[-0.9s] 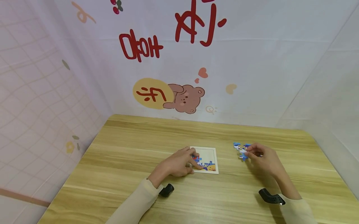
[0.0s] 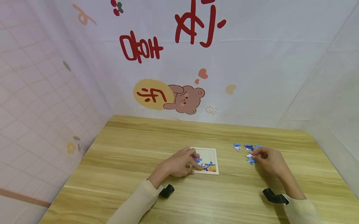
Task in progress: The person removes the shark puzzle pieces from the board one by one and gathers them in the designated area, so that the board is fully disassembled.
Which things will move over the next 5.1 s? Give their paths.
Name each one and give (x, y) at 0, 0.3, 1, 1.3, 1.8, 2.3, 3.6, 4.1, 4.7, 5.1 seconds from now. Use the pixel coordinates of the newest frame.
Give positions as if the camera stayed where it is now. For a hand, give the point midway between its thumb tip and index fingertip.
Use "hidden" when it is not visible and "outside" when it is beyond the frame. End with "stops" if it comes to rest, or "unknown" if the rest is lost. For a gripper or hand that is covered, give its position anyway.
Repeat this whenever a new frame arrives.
red and blue puzzle piece: (197, 160) (197, 160) (197, 160) (197, 160) (197, 160) (197, 160) (197, 160) (197, 160) (206, 157) (220, 154)
right hand: (254, 157) (255, 159) (256, 158) (255, 157) (243, 155) (225, 157) (200, 161) (200, 160) (209, 158) (224, 155)

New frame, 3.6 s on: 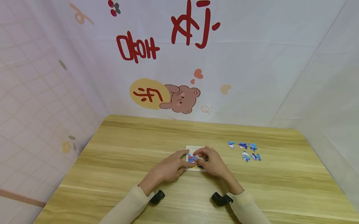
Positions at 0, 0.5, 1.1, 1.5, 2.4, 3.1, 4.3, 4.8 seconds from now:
red and blue puzzle piece: (192, 158) (192, 158) (201, 155) (215, 152) (229, 151) stops
right hand: (195, 159) (195, 158) (205, 156) (218, 153) (233, 152) (236, 153) (236, 153) (232, 152)

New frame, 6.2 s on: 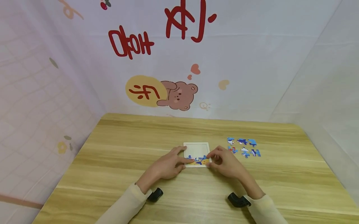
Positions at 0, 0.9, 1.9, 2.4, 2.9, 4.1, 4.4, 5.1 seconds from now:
orange and blue corner puzzle piece: (206, 162) (206, 161) (210, 158) (225, 151) (240, 154) (259, 164) stops
right hand: (208, 163) (208, 163) (213, 158) (229, 152) (244, 155) (262, 163) (261, 163) (258, 158)

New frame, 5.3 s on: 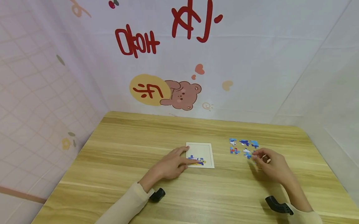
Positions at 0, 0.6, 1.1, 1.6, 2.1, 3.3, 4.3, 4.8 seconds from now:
dark blue and yellow edge puzzle piece: (201, 162) (201, 162) (201, 162) (201, 162) (200, 161) (199, 162) (216, 156) (231, 157)
right hand: (254, 158) (230, 156) (213, 157) (202, 160) (201, 162) (203, 162) (221, 157) (236, 157)

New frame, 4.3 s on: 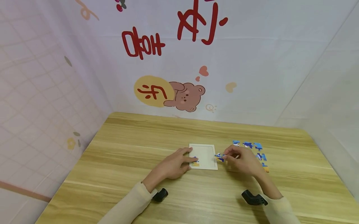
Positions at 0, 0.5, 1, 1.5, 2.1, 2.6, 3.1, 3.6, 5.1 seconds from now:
dark blue and yellow edge puzzle piece: (220, 157) (235, 159) (244, 162) (248, 164) stops
right hand: (225, 158) (240, 159) (249, 163) (254, 165) (257, 165) (257, 167) (256, 166) (256, 162) (210, 160)

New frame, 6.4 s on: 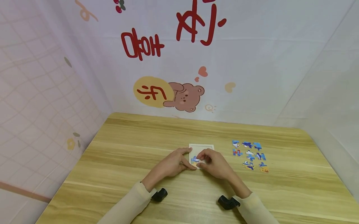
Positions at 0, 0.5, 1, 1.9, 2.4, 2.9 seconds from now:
yellow and blue corner puzzle piece: (195, 161) (195, 162) (208, 155) (234, 155) (236, 158) (238, 159)
right hand: (198, 164) (198, 163) (211, 157) (237, 155) (240, 158) (241, 159)

